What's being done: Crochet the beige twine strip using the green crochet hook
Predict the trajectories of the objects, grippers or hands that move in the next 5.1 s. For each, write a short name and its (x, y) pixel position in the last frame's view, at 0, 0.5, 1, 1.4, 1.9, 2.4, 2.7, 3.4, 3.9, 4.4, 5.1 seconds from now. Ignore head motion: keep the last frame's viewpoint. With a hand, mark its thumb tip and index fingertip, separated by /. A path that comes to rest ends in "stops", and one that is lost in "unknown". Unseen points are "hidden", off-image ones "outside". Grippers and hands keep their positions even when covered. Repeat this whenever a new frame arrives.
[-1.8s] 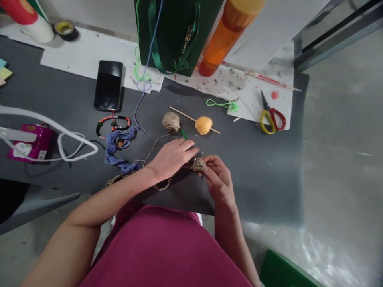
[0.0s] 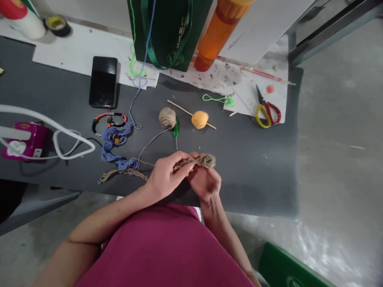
green crochet hook: (176, 130) (176, 130) (176, 130) (176, 130) (176, 130) (176, 130) (176, 130) (178, 127) (187, 149) (202, 167) (210, 166)
beige crocheted twine strip: (202, 162) (197, 160) (198, 163) (198, 161) (193, 161) (190, 159) (189, 158) (181, 157) (181, 157) (186, 153) (165, 165)
left hand: (193, 165)/(193, 165) (192, 167)/(192, 164) (194, 167)/(192, 167) (192, 165)/(194, 161) (187, 160)/(191, 157) (185, 160)/(190, 159) (185, 159)/(189, 160) (173, 138)/(171, 136) (173, 160)/(172, 163) (178, 156)/(178, 157) unknown
right hand: (206, 164)/(200, 162) (198, 160)/(200, 159) (197, 163)/(200, 165) (194, 163)/(199, 167) (193, 168)/(193, 165) (191, 161)/(189, 164) (191, 161)/(189, 164) (201, 153)/(199, 156) (181, 159)/(175, 157) (191, 158)/(196, 158) (195, 156)/(198, 155)

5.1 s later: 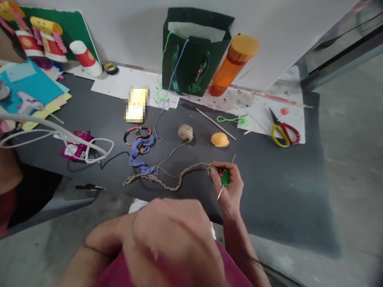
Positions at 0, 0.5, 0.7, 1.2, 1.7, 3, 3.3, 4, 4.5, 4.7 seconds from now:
green crochet hook: (226, 177) (227, 183) (229, 187) (230, 181) (232, 183) (221, 192) (241, 205) (236, 200) stops
beige crocheted twine strip: (183, 174) (183, 173) (207, 181) (206, 175) (202, 181) (198, 186) (201, 182) (205, 183) stops
right hand: (211, 169)/(214, 168) (210, 174)/(213, 173) (209, 180)/(212, 177) (209, 178)/(215, 170) (214, 177)/(214, 173) (206, 179)/(201, 179) (239, 194)/(223, 188) (226, 189)/(219, 192) (223, 188)/(217, 191) (223, 189)/(217, 191)

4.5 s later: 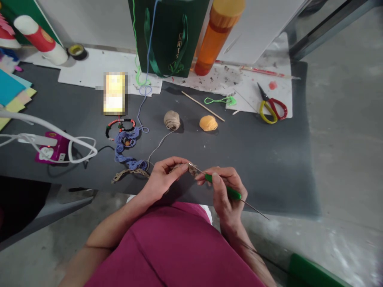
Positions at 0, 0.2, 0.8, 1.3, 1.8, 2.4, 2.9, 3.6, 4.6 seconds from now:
green crochet hook: (223, 187) (222, 186) (218, 180) (211, 175) (213, 168) (212, 171) (213, 171) (212, 170) (209, 188)
beige crocheted twine strip: (193, 170) (192, 170) (194, 173) (192, 173) (195, 173) (189, 185) (189, 184) (194, 180) (179, 170)
left hand: (192, 165)/(190, 166) (192, 166)/(190, 167) (193, 168)/(191, 172) (190, 165)/(192, 173) (187, 166)/(192, 174) (191, 180)/(188, 181) (181, 166)/(182, 157) (188, 183)/(182, 181) (190, 173)/(172, 138)
right hand: (212, 173)/(206, 177) (211, 174)/(206, 177) (198, 174)/(201, 172) (197, 169)/(198, 165) (203, 163)/(201, 167) (205, 172)/(202, 174) (207, 173)/(203, 175) (204, 171)/(202, 172) (192, 173)/(191, 172)

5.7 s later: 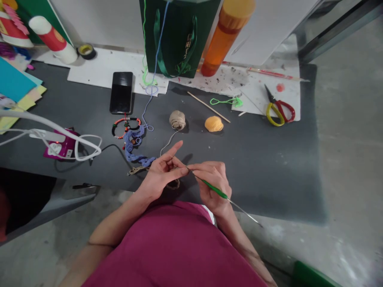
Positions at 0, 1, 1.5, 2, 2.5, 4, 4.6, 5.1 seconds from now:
green crochet hook: (214, 188) (217, 168) (214, 176) (230, 176) (233, 181) (232, 174) (222, 171) (226, 168)
beige crocheted twine strip: (175, 182) (189, 172) (192, 172) (188, 174) (189, 175) stops
left hand: (191, 171)/(184, 143) (194, 174)/(194, 153) (193, 170)/(188, 144) (189, 171)/(188, 146) (189, 173)/(191, 149) (191, 172)/(190, 148) (195, 174)/(191, 147) (193, 172)/(185, 141)
right hand: (197, 176)/(190, 174) (202, 167)/(200, 166) (197, 169)/(197, 169) (213, 174)/(210, 171) (214, 179)/(212, 174) (218, 173)/(213, 173) (207, 169)/(206, 169) (213, 167)/(210, 167)

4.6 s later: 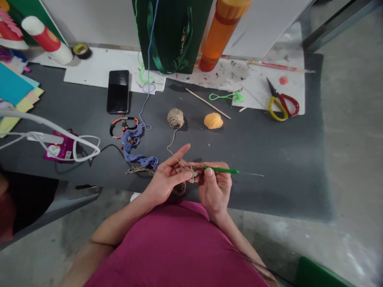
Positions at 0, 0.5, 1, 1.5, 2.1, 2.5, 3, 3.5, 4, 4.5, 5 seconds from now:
green crochet hook: (221, 170) (225, 167) (235, 182) (232, 181) (220, 165) (216, 169) (220, 167) (218, 165) (209, 188) (219, 162) (225, 175)
beige crocheted twine strip: (192, 175) (189, 175) (188, 177) (187, 177) (192, 178) (195, 177) (197, 177) (197, 175) (183, 185) (195, 174) (191, 176)
left hand: (193, 173)/(189, 145) (191, 171)/(183, 139) (190, 169)/(179, 138) (189, 169)/(178, 138) (193, 173)/(182, 140) (195, 175)/(182, 140) (195, 175)/(167, 140) (193, 175)/(168, 137) (194, 171)/(162, 138) (192, 170)/(168, 138) (188, 166)/(164, 135)
right hand: (206, 167)/(204, 168) (211, 165)/(209, 166) (218, 179)/(215, 176) (215, 177)/(212, 176) (212, 165)/(207, 166) (203, 170)/(202, 170) (204, 166)/(204, 166) (203, 164)/(201, 165) (193, 174)/(191, 170) (206, 162)/(202, 164) (205, 172)/(203, 171)

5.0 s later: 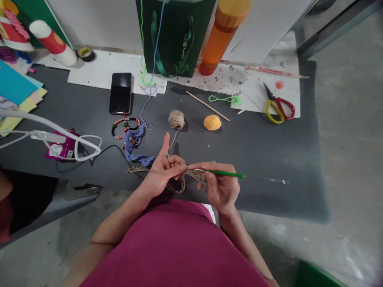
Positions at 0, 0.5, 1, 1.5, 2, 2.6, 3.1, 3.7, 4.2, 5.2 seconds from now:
green crochet hook: (224, 173) (209, 188) (217, 162) (210, 184) (223, 173) (222, 165) (221, 169) (223, 174) (221, 165) (219, 161)
beige crocheted twine strip: (191, 175) (184, 182) (191, 178) (183, 182) (190, 176) (191, 179) (194, 178) (192, 177) (190, 180) (192, 180)
left hand: (189, 165)/(165, 135) (191, 170)/(176, 147) (190, 173)/(182, 143) (192, 169)/(178, 140) (192, 170)/(180, 140) (191, 173)/(190, 145) (193, 171)/(185, 141) (193, 170)/(187, 144) (191, 174)/(192, 153) (189, 169)/(188, 147)
right hand: (205, 171)/(203, 170) (191, 177)/(188, 174) (208, 164)/(203, 164) (192, 170)/(191, 169) (206, 170)/(204, 168) (212, 165)/(206, 167) (204, 168)/(200, 167) (205, 171)/(203, 168) (212, 164)/(206, 165) (209, 165)/(204, 165)

